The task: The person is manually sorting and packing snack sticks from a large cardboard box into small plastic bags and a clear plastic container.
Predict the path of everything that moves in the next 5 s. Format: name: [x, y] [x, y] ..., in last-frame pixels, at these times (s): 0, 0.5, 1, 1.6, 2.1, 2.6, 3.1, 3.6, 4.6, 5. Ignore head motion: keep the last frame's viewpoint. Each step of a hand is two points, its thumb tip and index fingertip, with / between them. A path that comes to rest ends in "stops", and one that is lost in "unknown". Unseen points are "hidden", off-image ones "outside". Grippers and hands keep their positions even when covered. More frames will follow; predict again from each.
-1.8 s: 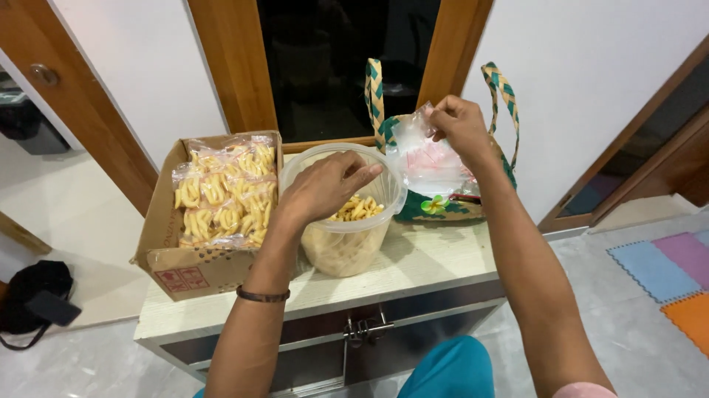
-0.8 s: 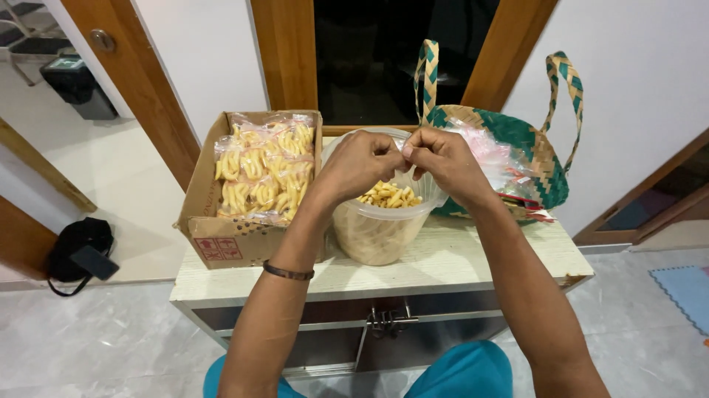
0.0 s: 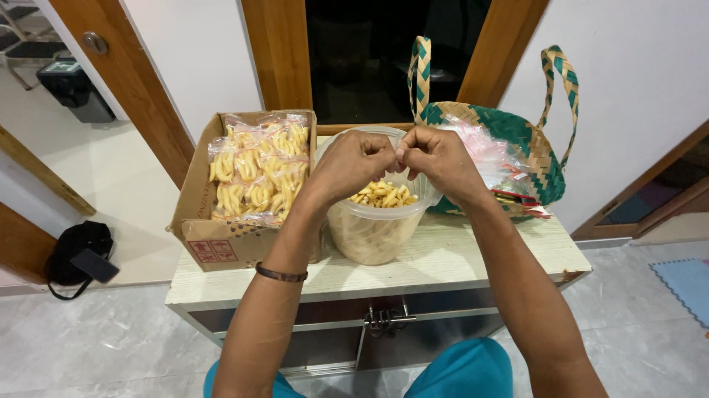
small clear plastic bag: [395, 155] [394, 153] [395, 157] [392, 149] [391, 142] [386, 150] [388, 148] [383, 140] [366, 126] [361, 117]
left hand: [398, 157]/[393, 176] [386, 157]/[381, 171] [383, 155]/[378, 168] [386, 157]/[379, 172] [385, 149]/[386, 132] [394, 176]/[401, 118] [397, 168]/[397, 140] [394, 158]/[388, 130] [387, 141]/[369, 112] [386, 129]/[365, 95]
right hand: [400, 157]/[398, 158] [401, 159]/[402, 164] [403, 154]/[409, 154] [404, 154]/[390, 149] [391, 161]/[384, 158] [394, 157]/[380, 159] [395, 150]/[383, 152] [408, 132]/[400, 134] [387, 215]/[386, 206] [365, 166]/[370, 176]

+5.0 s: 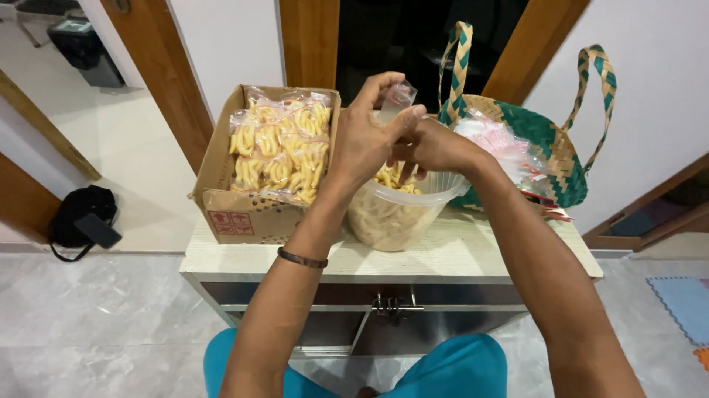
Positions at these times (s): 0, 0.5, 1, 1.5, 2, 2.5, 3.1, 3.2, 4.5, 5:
curved yellow snack stick: hidden [448, 89] [416, 95] [406, 112] [385, 110] [384, 112] [385, 114] [385, 114] [381, 107] [383, 116]
left hand: [421, 114]/[402, 77] [425, 127]/[400, 81] [428, 129]/[402, 82] [424, 131]/[408, 88] [414, 110]/[396, 74] [415, 113]/[394, 78] [418, 119]/[399, 80] [417, 122]/[400, 80] [407, 119]/[390, 71] [405, 129]/[395, 83]
right hand: [390, 152]/[393, 163] [452, 73]/[449, 74] [424, 97]/[428, 85] [423, 102]/[412, 102] [418, 129]/[403, 124] [405, 209]/[377, 196] [411, 216]/[405, 211] [409, 217]/[404, 211] [407, 142]/[394, 132] [436, 95]/[434, 91]

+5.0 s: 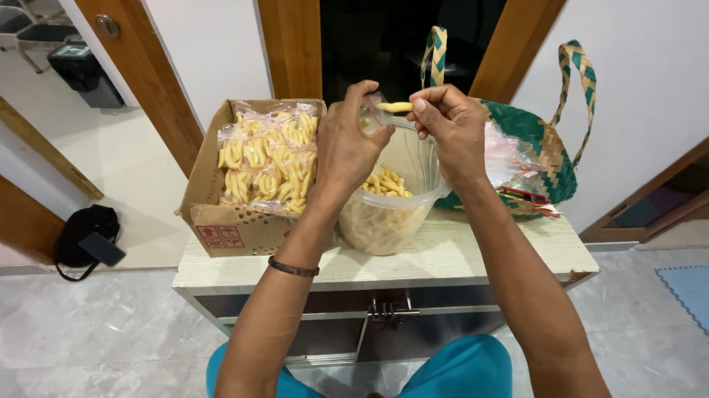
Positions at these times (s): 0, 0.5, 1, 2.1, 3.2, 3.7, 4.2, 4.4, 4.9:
small clear plastic bag: [372, 114] [381, 119] [381, 122] [385, 112] [383, 126] [384, 108] stops
curved yellow snack stick: [395, 107] [388, 121] [386, 122] [389, 117] [381, 135] [383, 111] stops
left hand: [389, 135]/[377, 89] [399, 139]/[388, 93] [401, 140]/[392, 95] [388, 133]/[388, 101] [377, 121]/[382, 119] [380, 121]/[379, 104] stops
right hand: [416, 100]/[415, 96] [398, 118]/[404, 112] [404, 114]/[398, 106] [401, 113]/[401, 104] [393, 128]/[392, 126] [430, 102]/[429, 93] [395, 215]/[390, 211] [398, 217]/[396, 208] [398, 206]/[391, 209]

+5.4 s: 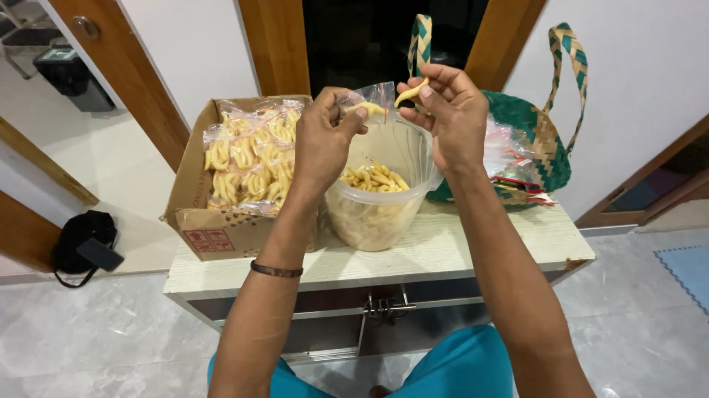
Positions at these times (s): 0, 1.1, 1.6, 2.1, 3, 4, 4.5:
small clear plastic bag: [369, 103] [368, 99] [367, 100] [374, 109] [379, 108] [375, 115] [379, 117]
curved yellow snack stick: [411, 92] [389, 93] [394, 96] [380, 103] [382, 106] [376, 112] [376, 113]
left hand: [362, 115]/[360, 103] [363, 112]/[360, 98] [372, 120]/[365, 90] [379, 127]/[374, 99] [379, 127]/[378, 111] [382, 133]/[378, 105] [380, 125]/[379, 111]
right hand: [422, 87]/[425, 68] [407, 100]/[413, 92] [418, 97]/[413, 89] [405, 101]/[402, 96] [402, 107]/[407, 93] [396, 110]/[398, 97] [400, 110]/[404, 110]

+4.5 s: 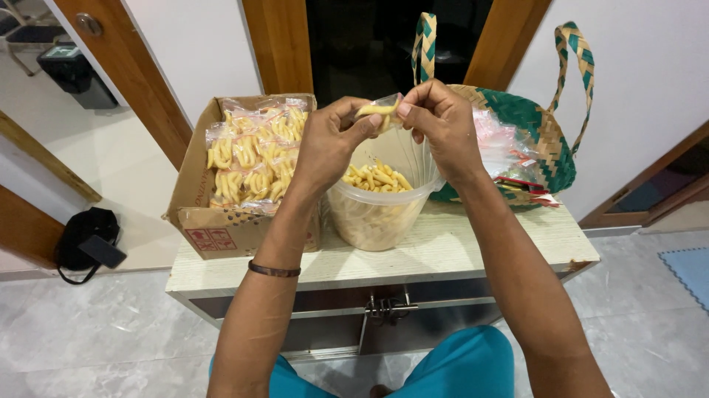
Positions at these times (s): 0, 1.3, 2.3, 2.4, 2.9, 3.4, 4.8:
small clear plastic bag: [379, 114] [367, 96] [376, 103] [375, 103] [379, 107] [378, 109] [367, 95]
curved yellow snack stick: [377, 109] [357, 93] [365, 101] [365, 99] [369, 103] [367, 108] [349, 99]
curved yellow snack stick: hidden hidden [394, 96] [397, 94] [394, 105] [392, 109] [373, 95]
left hand: [380, 122]/[379, 108] [354, 101]/[355, 90] [367, 106]/[368, 95] [365, 105]/[366, 95] [369, 111]/[372, 99] [375, 119]/[376, 104] [358, 101]/[365, 97]
right hand: [400, 106]/[405, 106] [389, 208]/[378, 208] [405, 96]/[404, 89] [411, 95]/[408, 87] [404, 105]/[405, 97] [398, 109]/[401, 102] [375, 189]/[369, 195]

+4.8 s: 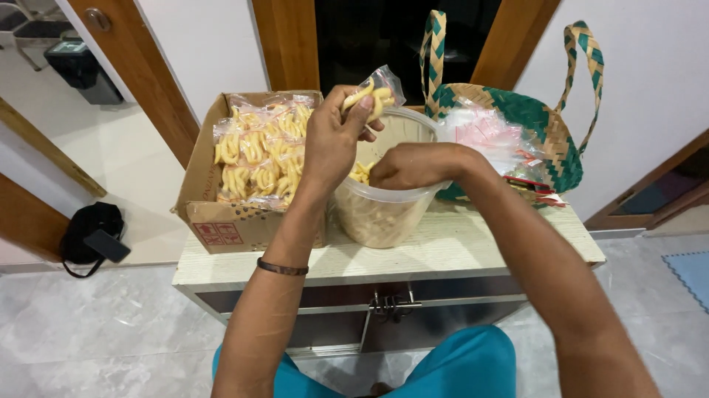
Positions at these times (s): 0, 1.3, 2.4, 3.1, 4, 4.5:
small clear plastic bag: [377, 93] [379, 101] [389, 111] [389, 110] [384, 120] [384, 118]
curved yellow snack stick: [358, 96] [365, 101] [377, 114] [377, 118] hidden hidden
curved yellow snack stick: hidden [409, 92] [411, 97] [412, 98] [390, 120] [392, 115]
left hand: [367, 98]/[374, 94] [376, 105]/[380, 104] [396, 125]/[392, 119] [396, 130]/[400, 106] [381, 111]/[390, 110] [384, 110]/[393, 107]
right hand: [382, 186]/[376, 193] [417, 99]/[413, 87] [420, 99]/[428, 95] [419, 99]/[423, 87] [394, 122]/[396, 122] [402, 116]/[402, 111]

